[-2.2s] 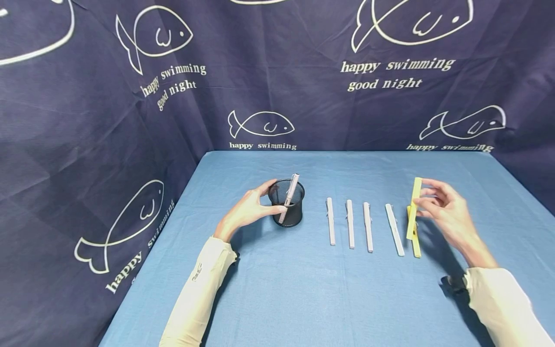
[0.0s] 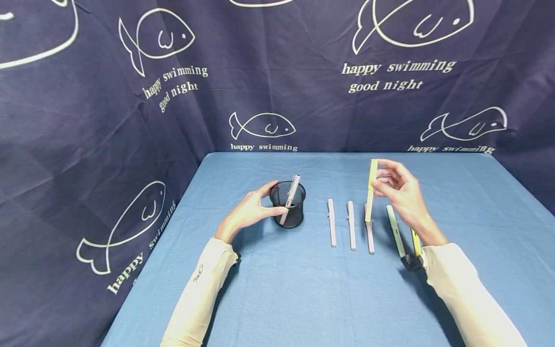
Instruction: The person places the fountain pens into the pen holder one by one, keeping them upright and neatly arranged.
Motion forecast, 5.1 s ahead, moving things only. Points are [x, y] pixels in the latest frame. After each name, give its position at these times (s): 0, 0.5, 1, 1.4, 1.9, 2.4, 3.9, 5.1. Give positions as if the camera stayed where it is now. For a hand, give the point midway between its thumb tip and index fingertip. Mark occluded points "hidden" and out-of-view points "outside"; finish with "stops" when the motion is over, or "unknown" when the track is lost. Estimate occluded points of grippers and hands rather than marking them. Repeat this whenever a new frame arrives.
yellow fountain pen: [371, 191] [360, 188] [345, 187] [336, 187] [328, 189] [322, 189] [308, 186] [304, 178]
right hand: [380, 172] [367, 170] [352, 169] [343, 170] [336, 171] [330, 172] [317, 168] [313, 161]

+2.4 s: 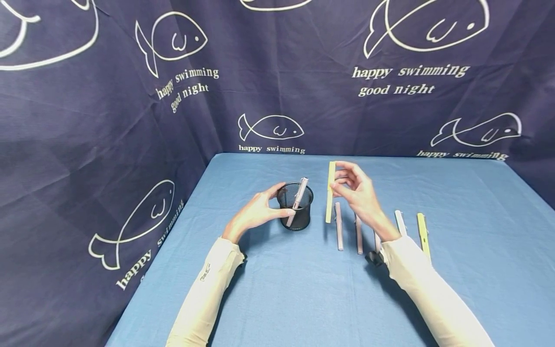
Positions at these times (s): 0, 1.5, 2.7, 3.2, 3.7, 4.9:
yellow fountain pen: [330, 192] [317, 188] [312, 180] [313, 177] [313, 178] [297, 201]
right hand: [339, 175] [326, 171] [322, 163] [325, 161] [324, 161] [327, 168]

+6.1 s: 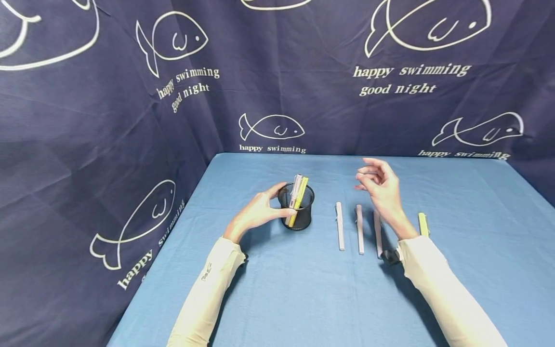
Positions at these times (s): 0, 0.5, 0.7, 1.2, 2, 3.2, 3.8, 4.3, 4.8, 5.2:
right hand: [366, 167] [389, 170] [400, 172] [412, 176] [428, 182] [437, 194] [441, 196] [443, 200] [446, 206] [447, 210]

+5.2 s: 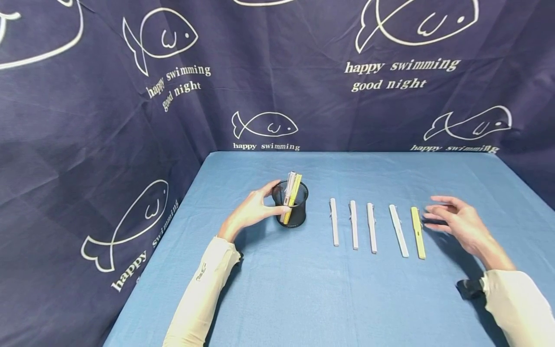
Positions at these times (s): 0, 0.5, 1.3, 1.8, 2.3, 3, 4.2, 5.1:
yellow fountain pen: [418, 232] [418, 232] [418, 232] [418, 232] [417, 232] [418, 233] [418, 223] [409, 209]
right hand: [438, 204] [435, 207] [429, 212] [426, 213] [423, 216] [423, 218] [426, 206] [419, 192]

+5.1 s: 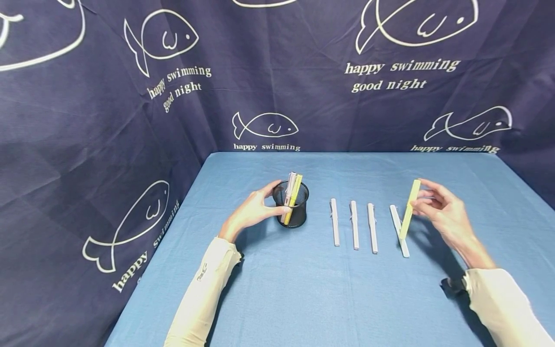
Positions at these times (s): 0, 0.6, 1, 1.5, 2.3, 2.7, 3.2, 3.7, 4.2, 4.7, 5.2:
yellow fountain pen: [409, 209] [398, 205] [391, 204] [382, 200] [363, 193] [356, 193] [348, 191] [340, 191] [330, 189] [322, 188] [314, 186]
right hand: [420, 192] [408, 188] [400, 186] [391, 181] [374, 176] [367, 175] [358, 175] [349, 173] [341, 172] [333, 171] [326, 168]

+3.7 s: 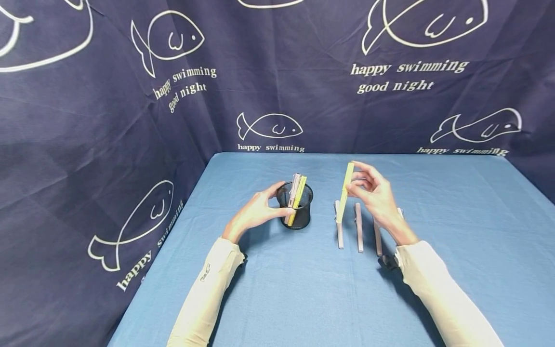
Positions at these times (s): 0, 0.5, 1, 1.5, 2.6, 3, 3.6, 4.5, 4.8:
yellow fountain pen: [345, 193] [335, 192] [327, 190] [319, 188] [312, 179] [312, 177] [309, 178] [296, 205] [296, 205]
right hand: [354, 175] [346, 174] [338, 173] [330, 170] [326, 162] [327, 160] [326, 162] [320, 169] [330, 169]

